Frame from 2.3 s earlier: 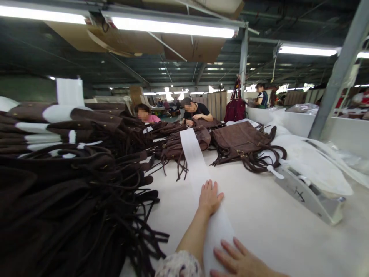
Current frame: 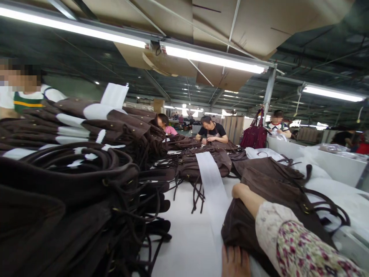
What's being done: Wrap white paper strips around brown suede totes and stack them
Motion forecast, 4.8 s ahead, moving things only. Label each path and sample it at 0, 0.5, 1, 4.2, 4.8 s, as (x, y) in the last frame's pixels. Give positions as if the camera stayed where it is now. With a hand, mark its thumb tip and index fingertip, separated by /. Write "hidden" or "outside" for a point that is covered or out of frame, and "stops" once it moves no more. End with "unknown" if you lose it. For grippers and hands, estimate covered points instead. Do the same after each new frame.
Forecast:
white paper strip: (214, 196) (216, 198) (218, 199) (216, 164) (216, 164)
bundle of brown suede totes: (271, 215) (275, 212) (296, 224) outside outside
right hand: (227, 187)/(230, 185) (221, 193)/(223, 192) (260, 189)/(253, 172) outside unknown

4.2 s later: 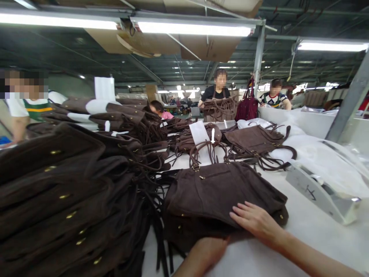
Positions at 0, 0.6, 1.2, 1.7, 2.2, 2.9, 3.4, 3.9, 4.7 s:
white paper strip: (201, 138) (201, 138) (201, 138) (201, 138) (201, 138) (201, 138) (202, 142) (205, 146) (221, 187)
bundle of brown suede totes: (222, 199) (223, 194) (224, 190) (215, 173) (217, 170) (219, 164) (216, 171) (214, 171) (232, 207)

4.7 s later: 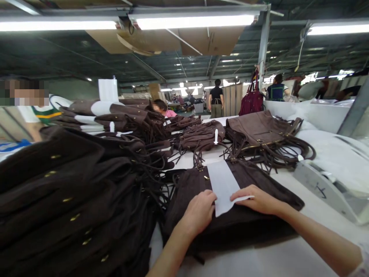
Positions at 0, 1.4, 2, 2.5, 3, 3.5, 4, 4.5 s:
white paper strip: (224, 187) (232, 206) (237, 213) (232, 209) (232, 207) (238, 213) (240, 220) (234, 212)
left hand: (217, 207)/(222, 204) (229, 246)/(238, 232) (230, 246)/(236, 236) (235, 250)/(241, 239) (238, 252)/(244, 238) (240, 253)/(246, 242) (240, 253)/(246, 242) (241, 256)/(245, 244)
right hand: (239, 200)/(231, 201) outside outside outside/(256, 260) (273, 271)/(251, 244) outside outside (272, 276)/(257, 267)

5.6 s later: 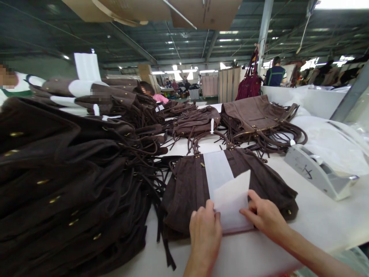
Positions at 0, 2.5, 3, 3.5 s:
white paper strip: (226, 194) hidden (222, 172) (219, 175)
piece of clear tape: hidden (335, 159) (341, 191) (225, 168)
right hand: (244, 210)/(244, 198) (330, 151)/(340, 157) (332, 197)/(336, 206) (225, 170)/(229, 170)

